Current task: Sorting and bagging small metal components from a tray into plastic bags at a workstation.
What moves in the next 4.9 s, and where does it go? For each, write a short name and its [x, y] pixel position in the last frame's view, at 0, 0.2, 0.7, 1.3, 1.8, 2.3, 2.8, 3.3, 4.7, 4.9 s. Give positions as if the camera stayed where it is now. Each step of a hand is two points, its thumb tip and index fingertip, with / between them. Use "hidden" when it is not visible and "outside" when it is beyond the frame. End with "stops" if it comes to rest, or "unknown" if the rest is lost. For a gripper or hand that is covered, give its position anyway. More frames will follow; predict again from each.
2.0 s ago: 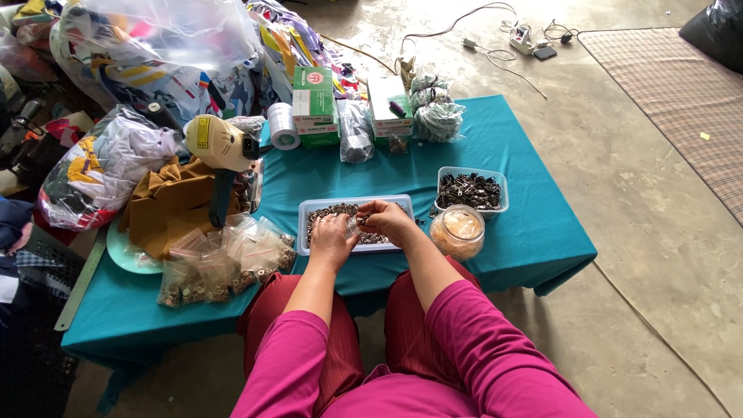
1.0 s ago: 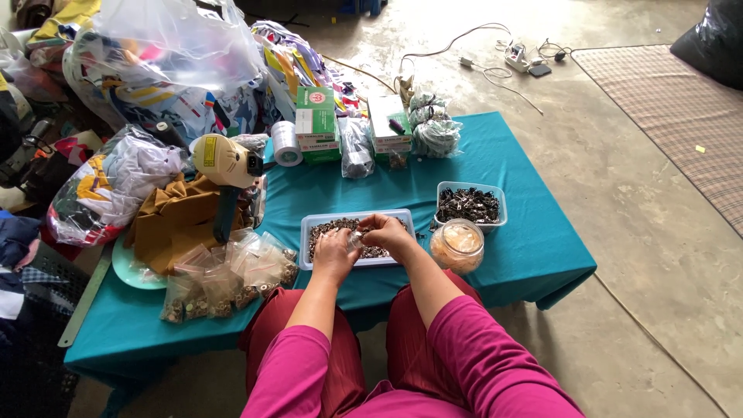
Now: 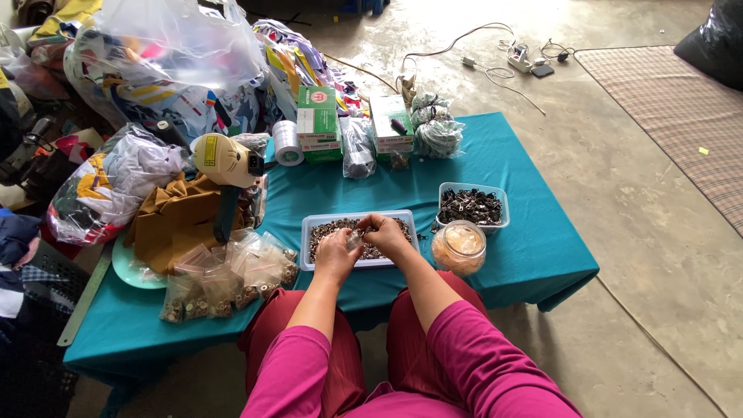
small clear plastic bag: [354, 239] [353, 240] [354, 240] [353, 239] [352, 236] [350, 236] [351, 236] [349, 235] [335, 229] [335, 235]
left hand: [364, 246]/[351, 232] [364, 246]/[351, 233] [362, 248]/[351, 232] [361, 248]/[350, 232] [359, 245]/[349, 231] [360, 245]/[349, 232] [359, 243]/[349, 233] [358, 243]/[348, 230] [336, 221]/[335, 215] [342, 223]/[335, 216]
right hand: [365, 238]/[356, 226] [365, 239]/[355, 226] [366, 237]/[357, 225] [362, 235]/[357, 223] [362, 235]/[355, 220] [365, 230]/[355, 219] [364, 231]/[349, 222] [371, 229]/[354, 222] [365, 251]/[360, 244] [372, 253]/[367, 248]

